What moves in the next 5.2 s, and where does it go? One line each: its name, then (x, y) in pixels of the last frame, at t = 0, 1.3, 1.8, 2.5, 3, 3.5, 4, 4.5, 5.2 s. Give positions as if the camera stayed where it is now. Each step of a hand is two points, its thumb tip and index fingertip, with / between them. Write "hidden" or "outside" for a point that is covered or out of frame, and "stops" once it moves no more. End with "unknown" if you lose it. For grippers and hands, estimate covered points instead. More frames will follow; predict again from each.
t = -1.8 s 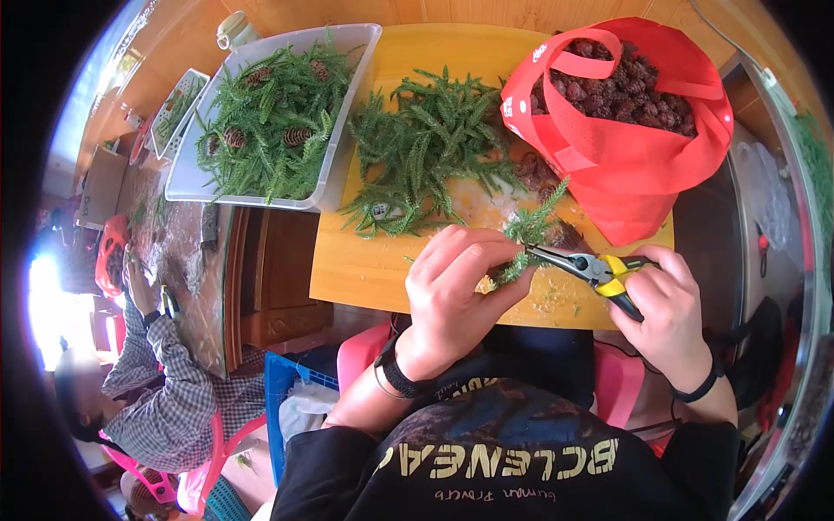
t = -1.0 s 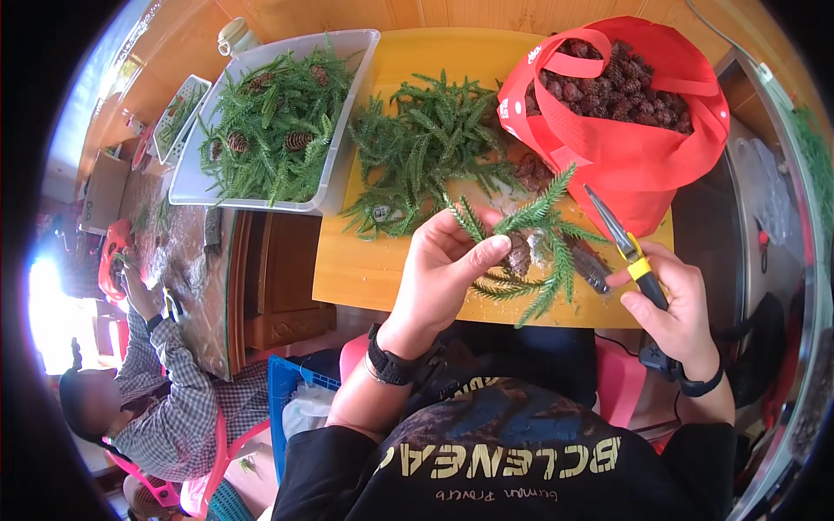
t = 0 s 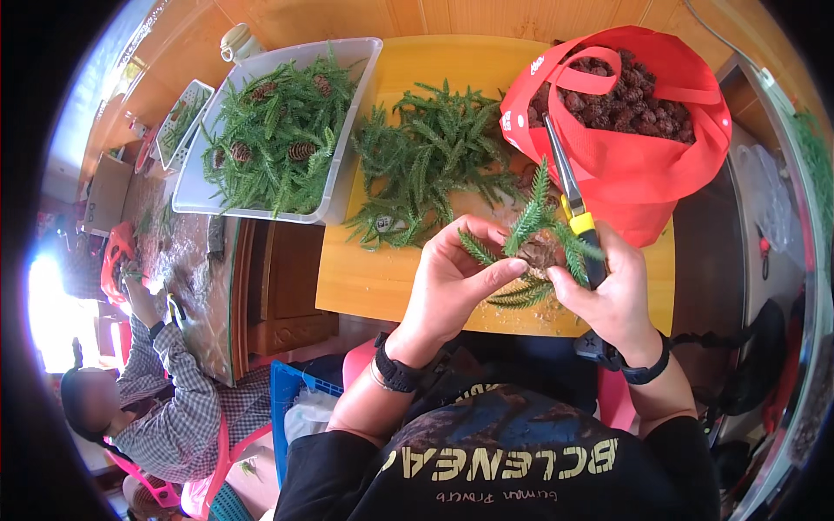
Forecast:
yellow and black needle-nose pliers: (576, 211) (672, 279) (654, 268) (654, 272) stops
small brown pine cone: hidden hidden hidden hidden (534, 185) (490, 247) (497, 250) (505, 265) (509, 273)
left hand: (520, 262)/(502, 238) (180, 111)/(184, 124) (404, 151)/(417, 117) (543, 207)/(555, 196) (520, 222)/(530, 208) (493, 266)/(490, 231) (498, 264)/(502, 221) (515, 294)/(503, 243) (531, 307)/(502, 257)
right hand: (554, 272)/(566, 240) (664, 321)/(664, 292) (661, 296)/(673, 286) (613, 264)/(617, 255) (552, 222)/(559, 218) (539, 217)/(548, 214) (557, 236)/(558, 230) (559, 265)/(541, 240) (548, 289)/(539, 273)

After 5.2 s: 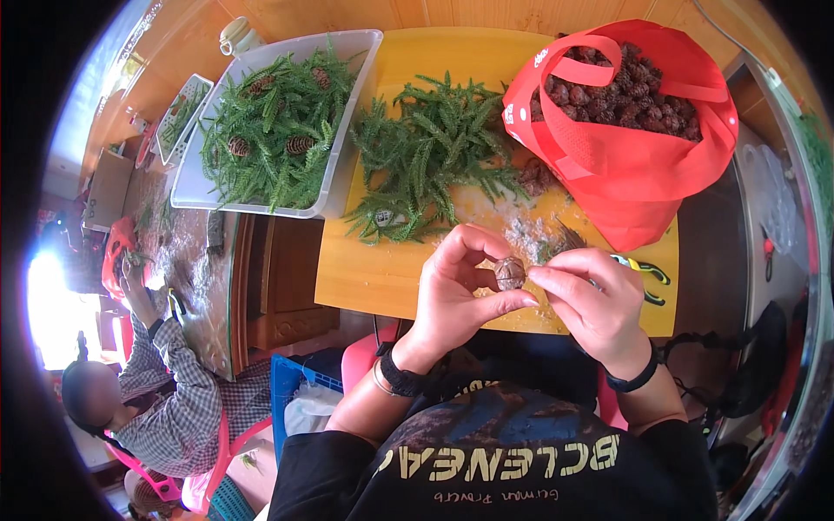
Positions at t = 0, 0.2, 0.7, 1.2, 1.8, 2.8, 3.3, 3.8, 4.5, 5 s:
small brown pine cone: (509, 272) (513, 274) (524, 275) (515, 288) (512, 293) (519, 312) (520, 305) stops
thin brown wire: (534, 259) (536, 262) (540, 270) (534, 282) (532, 286) (544, 294) (550, 298) (552, 303) stops
left hand: (531, 307)/(503, 255) (535, 302)/(505, 258) (522, 301)/(519, 257) (496, 288)/(517, 272) (496, 291)/(518, 277) (518, 311)/(527, 308) (517, 299)/(530, 292) (527, 301)/(535, 293) (527, 304)/(534, 294) (521, 298)/(530, 290)
right hand: (549, 289)/(541, 272) (548, 291)/(539, 274) (553, 274)/(552, 267) (544, 281)/(548, 273) (547, 287)/(550, 276) (554, 312)/(535, 288) (556, 270)/(538, 259) (549, 267)/(551, 269) unknown

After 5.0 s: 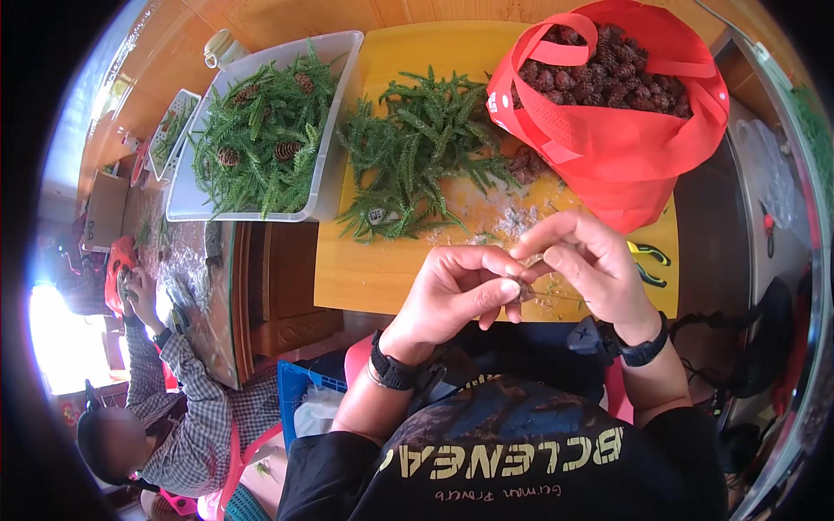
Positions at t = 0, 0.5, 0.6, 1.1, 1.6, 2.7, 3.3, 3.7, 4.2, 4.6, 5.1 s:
yellow and black needle-nose pliers: (637, 251) (637, 251) (637, 251) (637, 251) (637, 251) (637, 251) (637, 251) (637, 251) (628, 254) (663, 263) (597, 280)
small brown pine cone: (520, 290) (522, 293) (523, 293) (515, 273) (519, 282) (511, 271) (511, 265) (496, 267) stops
thin brown wire: (543, 293) (549, 277) (550, 277) (550, 261) (544, 272) (529, 261) (529, 257) (519, 254) (517, 255) (509, 244) (511, 243)
left hand: (515, 287)/(525, 279) (516, 291)/(527, 278) (516, 293)/(528, 278) (527, 292)/(523, 261) (524, 304)/(522, 273) (516, 285)/(516, 261) (518, 279)/(516, 259) (515, 283)/(493, 258) (496, 281)/(487, 257) (498, 275)/(491, 255) (494, 272)/(489, 255)
right hand: (551, 253)/(537, 240) (544, 297)/(530, 271) (543, 297)/(531, 272) (534, 280)/(538, 260) (532, 286)/(549, 283) (542, 263)/(546, 259) (537, 254)/(552, 255) (587, 255)/(589, 231) (641, 277)/(649, 255) (671, 290)/(680, 283) (609, 315)/(619, 300)

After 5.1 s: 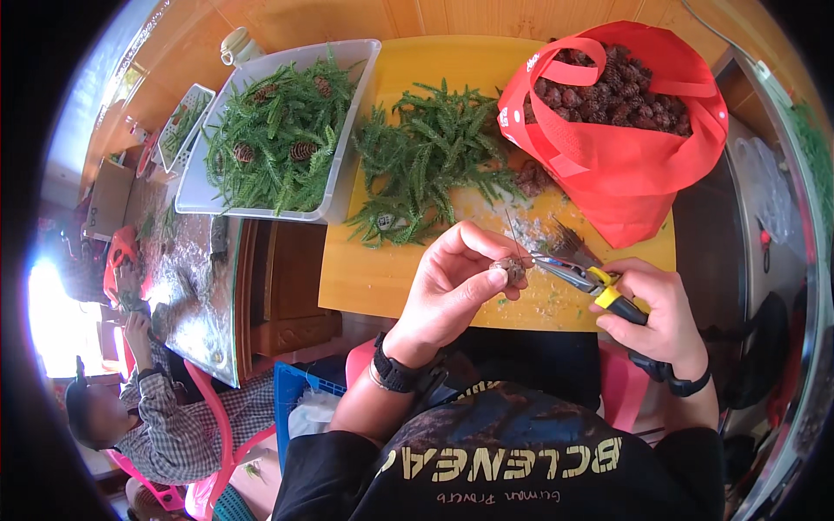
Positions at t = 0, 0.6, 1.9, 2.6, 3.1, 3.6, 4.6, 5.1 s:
yellow and black needle-nose pliers: (598, 283) (584, 279) (580, 264) (583, 259) (579, 261) (623, 260) stops
small brown pine cone: (508, 271) (504, 271) (499, 246) (506, 236) (500, 238) (495, 239) (543, 253) (551, 240)
thin brown wire: (519, 247) (513, 243) (507, 224) (511, 213) (506, 213) hidden hidden hidden
left hand: (502, 274)/(497, 258) (496, 277)/(489, 256) (492, 245)/(492, 235) (496, 243)/(497, 224) (503, 255)/(494, 230) (499, 251)/(485, 228) (468, 227)/(447, 185) (442, 164)/(431, 145)
right hand: (608, 321)/(618, 307) (595, 319)/(625, 305) (587, 299)/(613, 290) (589, 294)/(613, 285) (588, 297)/(613, 288) (630, 282)/(644, 276) (549, 234)/(529, 234) (560, 223)/(541, 222)

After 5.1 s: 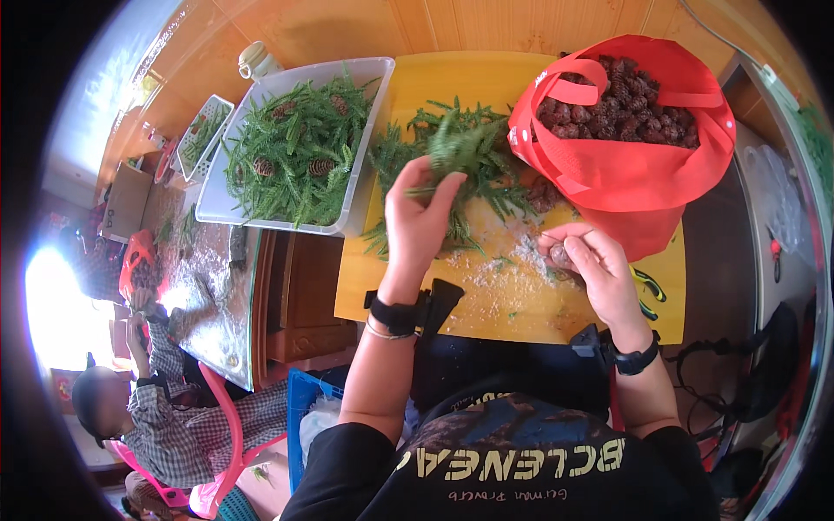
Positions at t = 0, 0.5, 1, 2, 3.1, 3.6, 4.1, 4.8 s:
small brown pine cone: (562, 255) (553, 266) (555, 260) hidden (566, 277) (566, 276) (568, 269) (553, 287)
thin brown wire: hidden hidden hidden hidden (554, 308) (558, 298) (561, 288) (541, 307)
green fir sprig: (463, 146) (495, 211) (506, 227) (518, 257) (514, 275) (516, 273) (521, 292) (510, 274)
left hand: (457, 180)/(446, 161) (472, 231)/(480, 219) (488, 254)/(489, 237) (518, 279)/(473, 205) (516, 280)/(515, 270) (514, 281)/(518, 273) (519, 281)/(523, 276) (504, 270)/(501, 254)
right hand: (571, 239)/(552, 237) (549, 251)/(532, 250) (577, 231)/(565, 238) (541, 274)/(547, 256) (536, 287)/(536, 276) (533, 289)/(541, 275) (536, 278)/(544, 268) (517, 301)/(529, 272)

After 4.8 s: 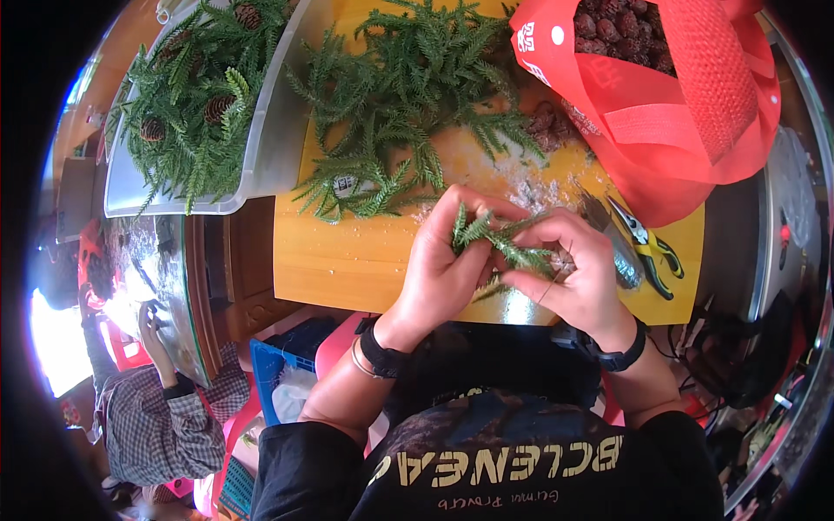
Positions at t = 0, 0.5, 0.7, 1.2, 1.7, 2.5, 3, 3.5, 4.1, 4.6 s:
small brown pine cone: (560, 264) (578, 244) (580, 243) (588, 238) (593, 236) (594, 240) (566, 257) (560, 257) (571, 247) (569, 252)
thin brown wire: (543, 292) (581, 272) (584, 271) (593, 265) (596, 267) (602, 269) (568, 289) (559, 288) (575, 274) hidden
green fir sprig: (502, 244) (510, 244) (511, 242) (516, 238) (521, 235) (517, 234) (500, 258) (502, 261) (504, 260) (496, 253)
left hand: (492, 238)/(490, 217) (505, 240)/(499, 222) (511, 239)/(501, 220) (522, 264)/(509, 203) (505, 250)/(493, 162) (501, 236)/(493, 176) (515, 271)/(516, 209) (505, 245)/(503, 225) (488, 238)/(490, 222) (476, 207)/(483, 205)
right hand: (511, 281)/(529, 241) (539, 248)/(545, 227) (540, 250)/(545, 227) (549, 235)/(554, 217) (550, 228)/(562, 212) (547, 242)/(561, 222) (522, 273)/(529, 244) (521, 270)/(527, 246) (532, 257)/(538, 232) (513, 294)/(526, 205)

